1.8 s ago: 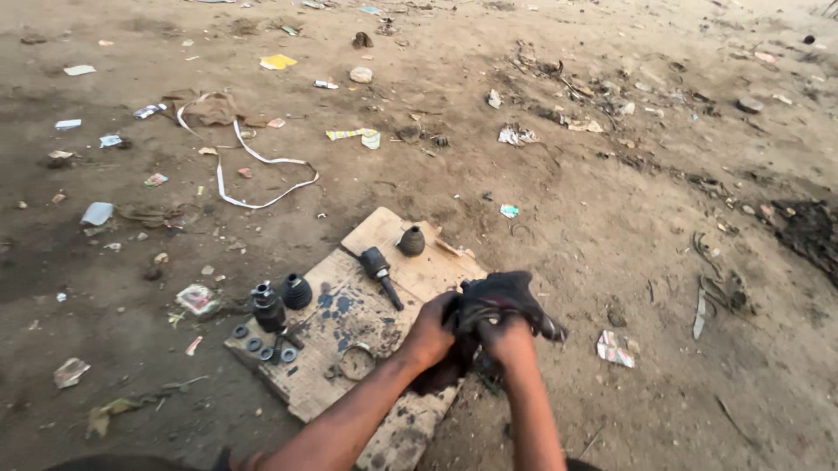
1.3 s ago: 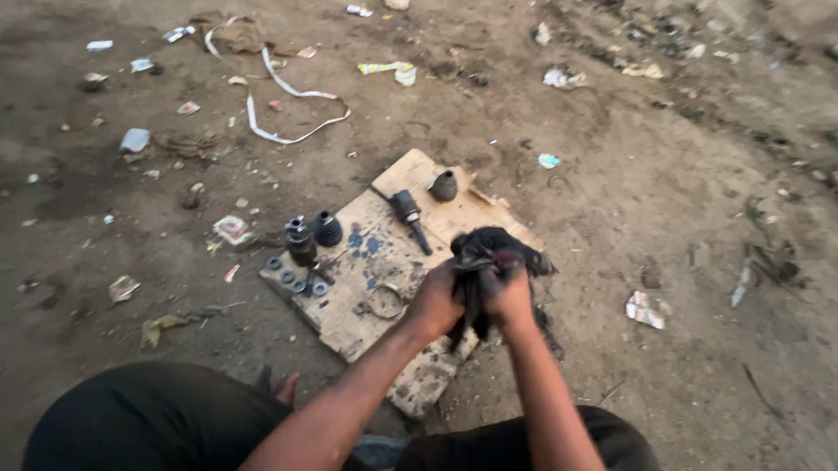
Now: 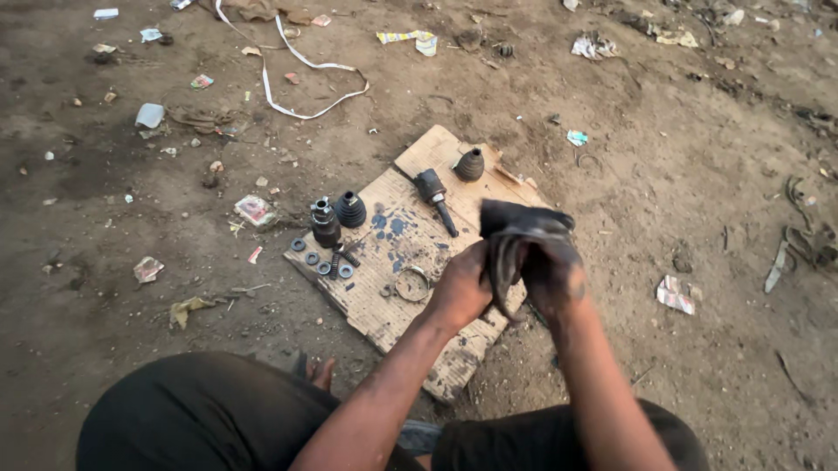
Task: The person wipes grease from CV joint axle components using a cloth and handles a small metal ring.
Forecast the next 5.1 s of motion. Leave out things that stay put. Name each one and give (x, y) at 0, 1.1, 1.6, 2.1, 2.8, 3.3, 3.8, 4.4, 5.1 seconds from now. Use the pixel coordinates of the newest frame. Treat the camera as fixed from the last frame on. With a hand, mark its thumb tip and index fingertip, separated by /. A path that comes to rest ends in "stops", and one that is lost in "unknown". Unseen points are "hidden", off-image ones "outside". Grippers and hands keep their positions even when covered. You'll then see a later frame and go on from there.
metal axle shaft with tripod end: hidden (499, 252) (507, 261) (514, 285) (505, 289) (501, 274) (502, 270) (490, 260) (494, 254)
dark greasy cloth: (521, 242) (543, 246) (544, 270) (544, 280) (537, 278) (519, 286) (525, 280) (540, 246) (588, 232)
left hand: (511, 269)/(508, 261) (498, 269)/(503, 248) (504, 279)/(509, 269) (511, 306)/(510, 291) (516, 309)/(517, 298) (501, 292)/(505, 279) (502, 291)/(500, 267) (501, 276)/(504, 260) (492, 274)/(491, 272)
right hand: (541, 235)/(528, 228) (526, 240)/(527, 234) (543, 267)/(532, 246) (545, 283)/(521, 258) (544, 272)/(529, 250) (528, 244)/(517, 240) (530, 252)/(526, 242) (516, 277)/(527, 248) (586, 262)/(597, 249)

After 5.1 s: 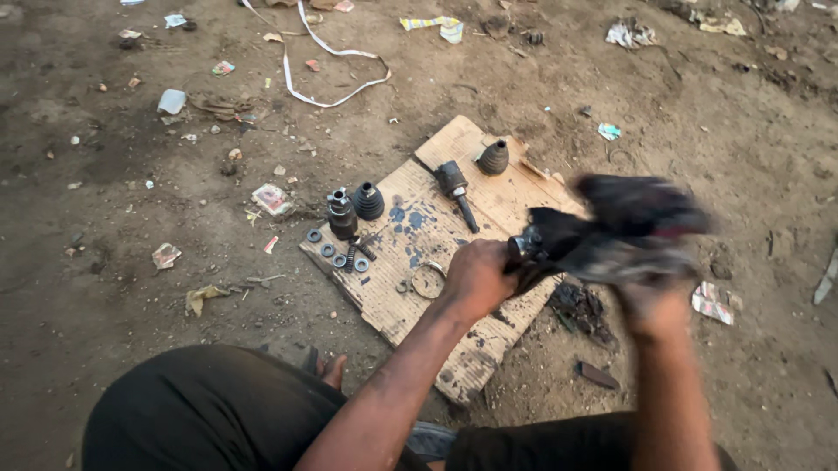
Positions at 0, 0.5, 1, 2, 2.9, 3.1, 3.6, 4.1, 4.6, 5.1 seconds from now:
metal axle shaft with tripod end: (516, 253) (495, 236) (495, 230) (498, 250) (505, 229) (509, 234) hidden hidden hidden hidden
dark greasy cloth: (618, 233) (710, 306) (652, 253) (534, 283) (571, 252) (573, 252) (538, 244) (523, 275) (524, 274) (531, 252)
left hand: (513, 274)/(512, 271) (514, 250)/(513, 247) (518, 240)/(506, 251) (531, 274)/(517, 260) (520, 243)/(504, 189) (517, 250)/(523, 235) (533, 251)/(531, 260) (526, 283)/(532, 274) (532, 288)/(539, 276) (535, 266)/(536, 248)
right hand: (615, 265)/(627, 251) (818, 260)/(763, 230) (701, 227)/(628, 213) (568, 244)/(552, 236) (612, 226)/(591, 213) (588, 249)/(588, 221) (547, 238)/(563, 235) (517, 231)/(538, 230) (523, 232)/(530, 256) (581, 226)/(561, 206)

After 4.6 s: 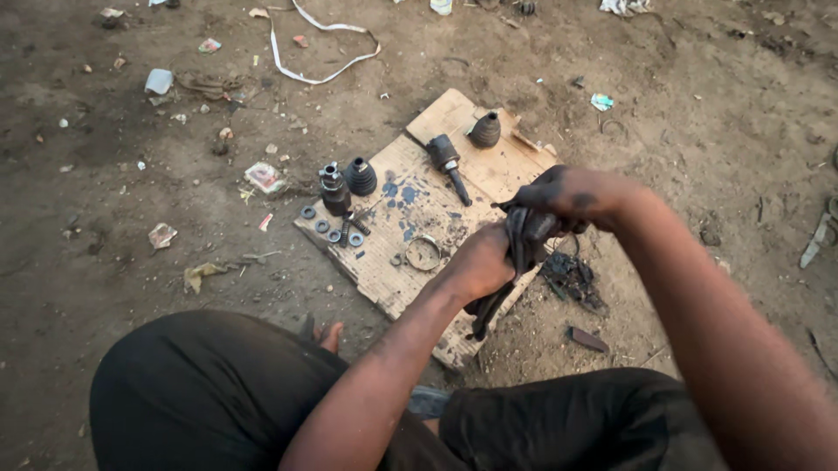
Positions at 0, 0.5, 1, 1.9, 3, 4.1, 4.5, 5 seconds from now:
metal axle shaft with tripod end: hidden hidden (514, 205) (519, 202) (512, 194) (485, 197) (493, 187) (511, 203)
dark greasy cloth: (521, 242) (527, 217) (571, 214) (538, 201) (595, 244) (639, 239) (491, 253) (481, 253)
left hand: (529, 255)/(536, 243) (532, 233)/(533, 215) (518, 228)/(524, 215) (514, 219)/(519, 205) (517, 206)/(511, 190) (504, 206)/(484, 152) (512, 192)/(507, 123) (534, 209)/(533, 190)
right hand: (520, 200)/(527, 225) (576, 189)/(557, 170) (648, 206)/(626, 184) (551, 195)/(543, 176) (668, 210)/(654, 188) (709, 236)/(707, 191) (505, 221)/(505, 209) (469, 225)/(481, 206)

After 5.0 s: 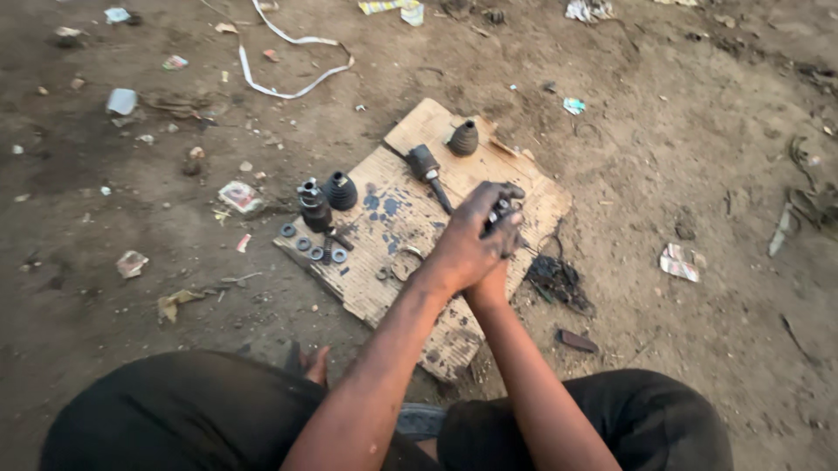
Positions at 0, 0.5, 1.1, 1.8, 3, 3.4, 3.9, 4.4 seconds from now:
metal axle shaft with tripod end: (499, 215) (477, 203) (409, 239) (285, 213) (277, 225) (344, 213) (278, 238) (255, 272)
dark greasy cloth: (469, 264) (460, 263) (436, 280) (443, 275) (538, 245) (406, 221) (386, 282) (435, 317)
left hand: (522, 220)/(520, 201) (499, 193)/(488, 152) (368, 144)/(377, 146) (103, 126)/(150, 147) (99, 142)/(122, 175) (247, 133)/(269, 141) (202, 145)/(217, 148) (52, 139)/(137, 154)
right hand: (456, 236)/(467, 216) (452, 254)/(469, 223) (424, 274)/(426, 255) (468, 255)/(469, 241) (540, 221)/(542, 225) (368, 185)/(374, 188) (333, 277)/(340, 269) (392, 296)/(403, 304)

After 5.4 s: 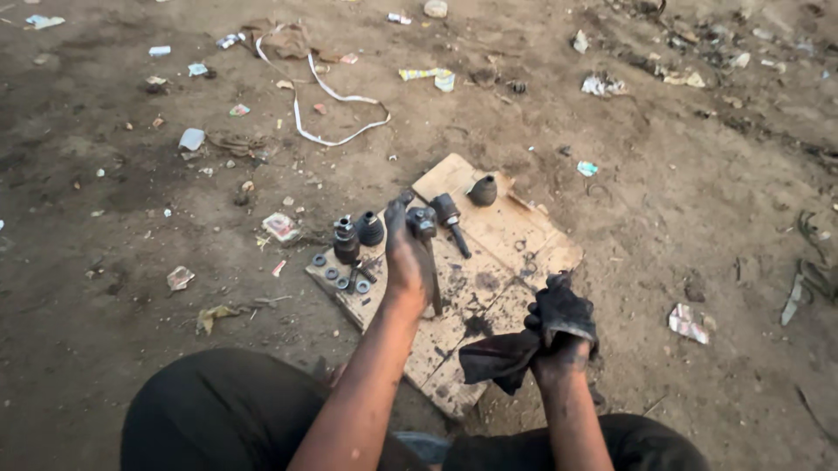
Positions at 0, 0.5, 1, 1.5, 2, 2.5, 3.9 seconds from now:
metal axle shaft with tripod end: (427, 249) (472, 268) (503, 268) (497, 306) (530, 284) (521, 291) (488, 303)
dark greasy cloth: (540, 334) (505, 303) (509, 291) (521, 298) (542, 307) (619, 282) (485, 303)
left hand: (395, 204)/(410, 194) (460, 268)/(451, 225) (468, 280)/(460, 228) (477, 318)/(468, 256) (512, 315)/(496, 262) (506, 316)/(503, 264) (492, 307)/(485, 292)
right hand: (558, 283)/(547, 279) (514, 265)/(528, 277) (527, 272)/(514, 270) (536, 278)/(517, 278) (584, 275)/(566, 243) (628, 253)/(624, 236) (485, 301)/(485, 282)

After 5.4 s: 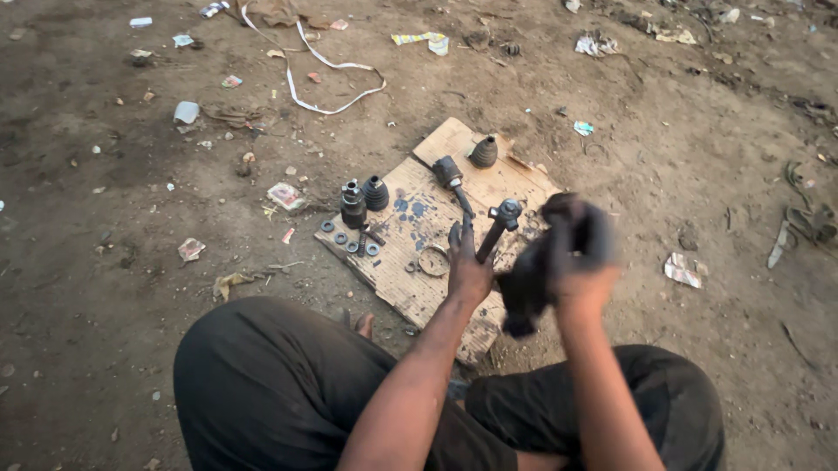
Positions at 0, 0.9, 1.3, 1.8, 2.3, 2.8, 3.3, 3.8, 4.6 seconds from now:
metal axle shaft with tripod end: (494, 235) (491, 232) (489, 233) (494, 230) (502, 226) (518, 234) (517, 238) (513, 246) (509, 248)
dark greasy cloth: (540, 268) (498, 264) (499, 269) (496, 275) (496, 268) (505, 275) (505, 276) (507, 285) (506, 287)
left hand: (492, 257)/(465, 218) (475, 227)/(468, 218) (478, 228)/(471, 219) (487, 228)/(492, 216) (484, 232)/(483, 216) (498, 235)/(485, 218) (520, 269)/(518, 238) (528, 260)/(522, 237) (507, 243)/(479, 218)
right hand: (561, 221)/(569, 213) (505, 226)/(512, 214) (509, 220)/(518, 215) (504, 233)/(514, 218) (526, 229)/(514, 231) (546, 239)/(540, 236) (539, 242)/(545, 239) (542, 239)/(549, 230) (533, 240)/(542, 233)

